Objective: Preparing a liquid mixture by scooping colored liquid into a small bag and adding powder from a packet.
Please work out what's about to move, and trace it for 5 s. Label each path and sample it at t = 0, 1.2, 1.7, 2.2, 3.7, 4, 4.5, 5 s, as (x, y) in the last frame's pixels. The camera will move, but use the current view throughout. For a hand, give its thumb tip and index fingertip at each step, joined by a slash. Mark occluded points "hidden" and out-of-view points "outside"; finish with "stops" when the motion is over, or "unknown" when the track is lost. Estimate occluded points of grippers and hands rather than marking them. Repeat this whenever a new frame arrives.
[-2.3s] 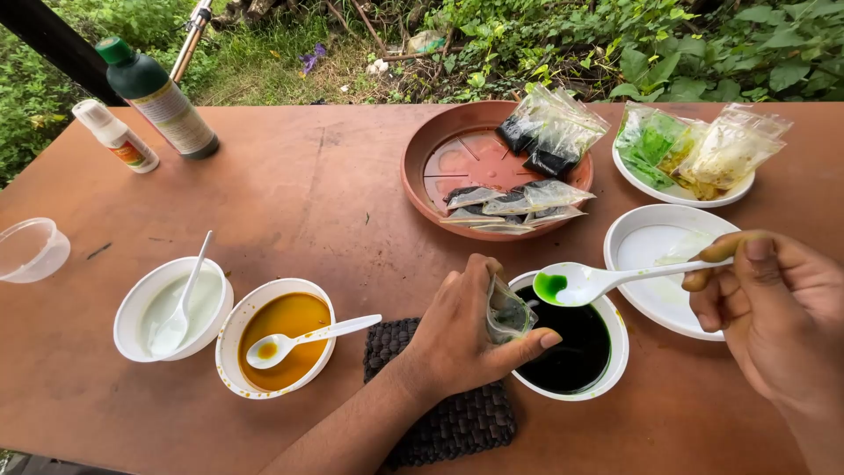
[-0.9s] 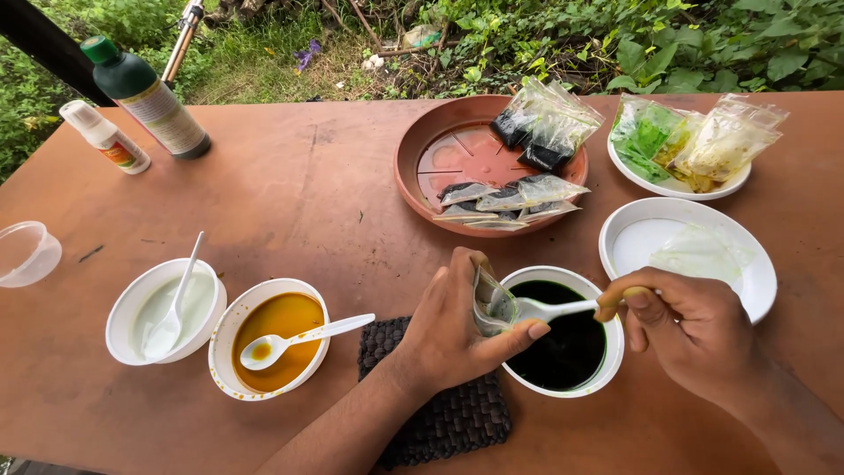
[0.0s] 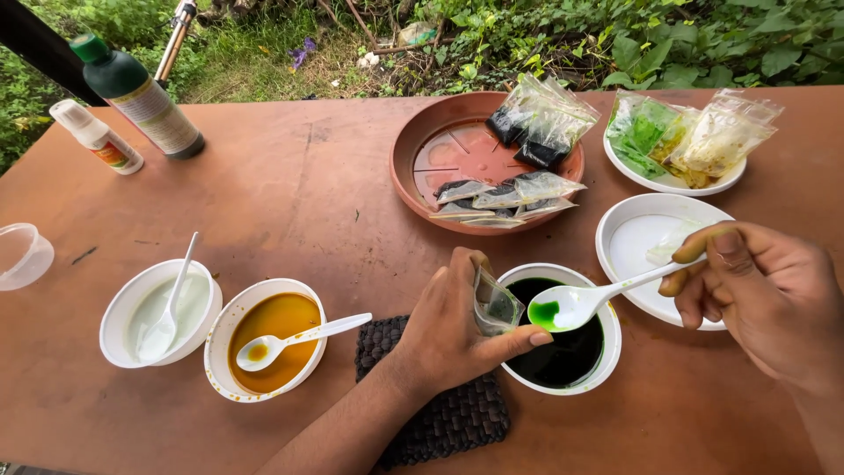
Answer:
white plastic spoon stained green: (609, 290) (610, 287) (577, 286) (565, 334) (608, 277) (624, 263) (602, 280) (558, 308)
right hand: (717, 234)/(681, 260) (763, 278)/(695, 285) (647, 270)/(615, 285) (635, 283)/(609, 311) (734, 286)/(706, 275) (746, 232)/(708, 240) (675, 249)/(641, 260) (623, 282)/(591, 291)

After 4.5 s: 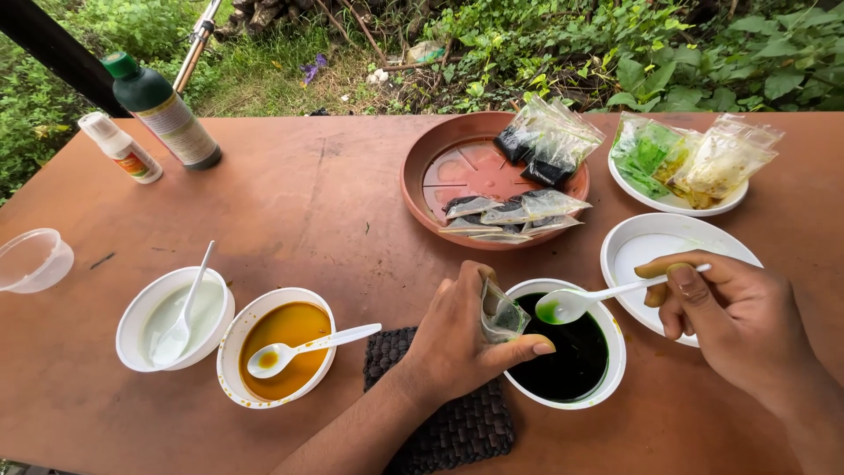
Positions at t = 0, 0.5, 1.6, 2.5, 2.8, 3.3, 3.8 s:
white plastic spoon stained green: (604, 294) (561, 321) (597, 327) (598, 297) (585, 318) (628, 303) (591, 302)
right hand: (675, 266)/(643, 276) (625, 297)/(593, 306) (660, 270)/(637, 300) (702, 268)/(663, 277) (674, 325)/(643, 310) (734, 269)/(692, 290) (646, 281)/(624, 295)

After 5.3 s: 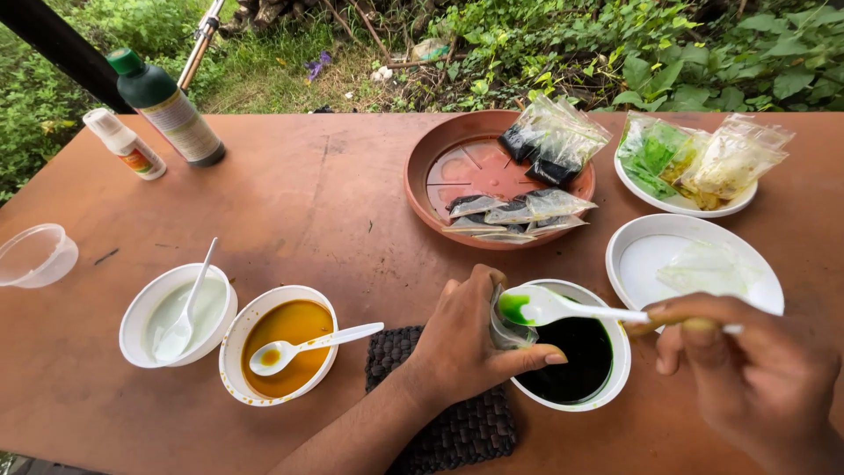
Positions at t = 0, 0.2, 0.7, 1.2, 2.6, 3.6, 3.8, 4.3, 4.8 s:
white plastic spoon stained green: (585, 311) (573, 329) (619, 298) (581, 338) (590, 317) (579, 347) (590, 342) (627, 283) (578, 322)
right hand: (694, 324)/(659, 310) (658, 365)/(632, 341) (679, 276)/(655, 287) (639, 308)/(611, 330) (716, 350)/(668, 326) (644, 302)/(616, 327) (655, 295)/(627, 319) (754, 253)/(712, 265) (687, 360)/(642, 334)

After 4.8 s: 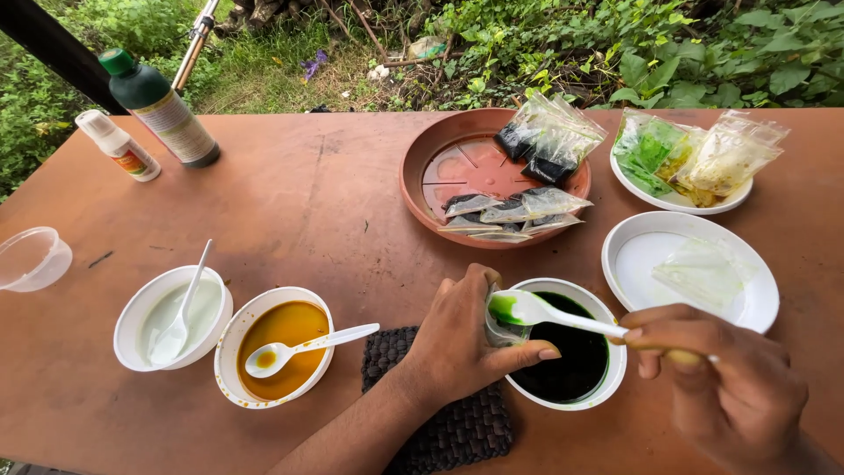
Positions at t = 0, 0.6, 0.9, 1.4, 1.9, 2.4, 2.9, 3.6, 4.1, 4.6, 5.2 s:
white plastic spoon stained green: (572, 321) (614, 296) (558, 324) (581, 346) (618, 287) (575, 332) (627, 302) (572, 344) (602, 315) (607, 299) (624, 290)
right hand: (680, 359)/(636, 333) (669, 286)/(647, 294) (631, 301)/(599, 318) (646, 296)/(617, 322) (726, 246)/(689, 264) (681, 382)/(639, 358) (718, 272)/(676, 290) (636, 296)/(608, 321) (685, 262)/(657, 289) (740, 298)/(689, 299) (773, 288)/(706, 290)

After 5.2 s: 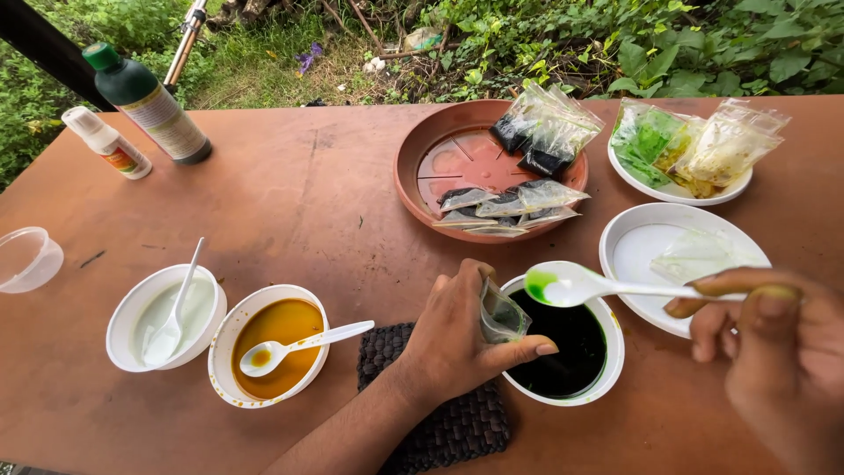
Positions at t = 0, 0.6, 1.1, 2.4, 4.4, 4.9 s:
white plastic spoon stained green: (622, 288) (558, 320) (583, 337) (593, 312) (580, 347) (580, 347)
small open clear plastic bag: (501, 314) (500, 313) (499, 314) (515, 325) (501, 304) (485, 288)
left hand: (548, 351)/(490, 297) (547, 344)/(488, 296) (547, 344)/(486, 299) (565, 358)/(503, 310) (546, 332)/(487, 277) (530, 305)/(471, 271)
right hand: (774, 286)/(705, 287) (630, 298)/(597, 309) (648, 285)/(619, 313) (738, 325)/(674, 342) unknown

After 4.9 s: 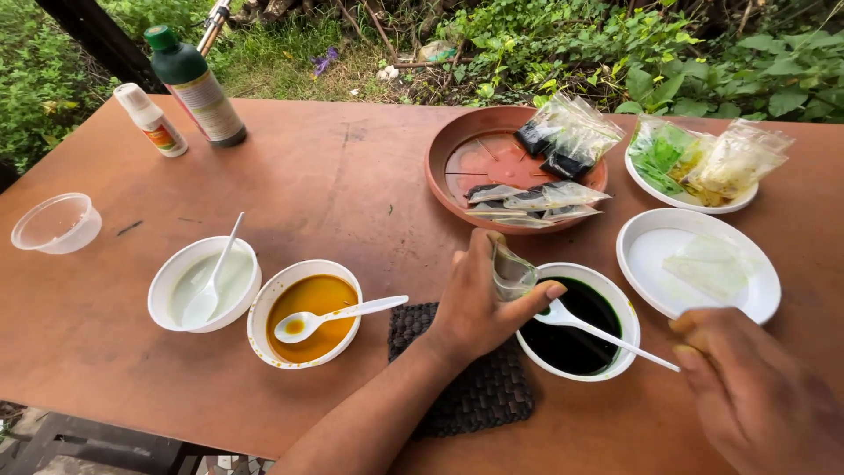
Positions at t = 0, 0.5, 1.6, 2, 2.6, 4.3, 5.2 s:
white plastic spoon stained green: (601, 334) (595, 301) (594, 305) (590, 304) (586, 310) hidden (579, 304)
small open clear plastic bag: (513, 273) (505, 272) (505, 276) (487, 260) (507, 279) (522, 289) (511, 281)
left hand: (555, 289)/(499, 258) (552, 287)/(495, 264) (546, 286)/(507, 261) (528, 256)/(502, 229) (551, 293)/(511, 248) (569, 309)/(528, 250) (556, 299)/(517, 244)
right hand: (704, 367)/(701, 353) (627, 305)/(625, 304) (682, 282)/(634, 296) (676, 275)/(628, 297) (660, 283)/(616, 305) unknown

